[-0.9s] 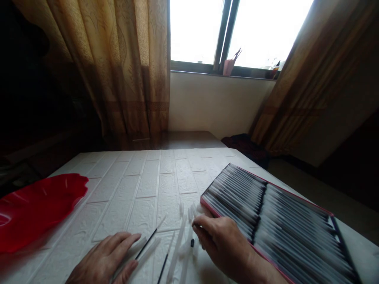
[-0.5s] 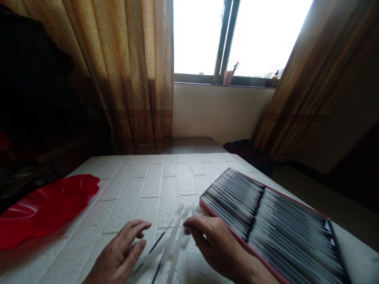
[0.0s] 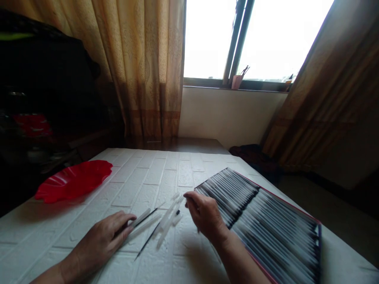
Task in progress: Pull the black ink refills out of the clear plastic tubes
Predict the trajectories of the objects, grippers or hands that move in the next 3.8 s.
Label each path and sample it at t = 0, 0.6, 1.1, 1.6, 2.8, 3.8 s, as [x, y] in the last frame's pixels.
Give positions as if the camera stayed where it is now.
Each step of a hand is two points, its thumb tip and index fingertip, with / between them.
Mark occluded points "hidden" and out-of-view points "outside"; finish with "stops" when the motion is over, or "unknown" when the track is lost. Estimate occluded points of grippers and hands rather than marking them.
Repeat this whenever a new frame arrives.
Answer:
black ink refill: [195, 210] [188, 218] [198, 225] [209, 233] stops
clear plastic pen tube: [140, 219] [137, 221] [153, 219] [153, 217] [153, 218] hidden
black ink refill: [146, 217] [146, 217] [152, 225] [154, 221] hidden hidden
left hand: [131, 227]/[135, 221] [138, 237]/[142, 220] [160, 228]/[162, 214] [158, 224]/[161, 215] [157, 223]/[161, 217] [160, 229]/[163, 221]
right hand: [189, 199]/[182, 199] [180, 210]/[176, 212] [178, 212]/[172, 211] [199, 193]/[200, 198] [199, 196]/[205, 201] [165, 227]/[168, 232]

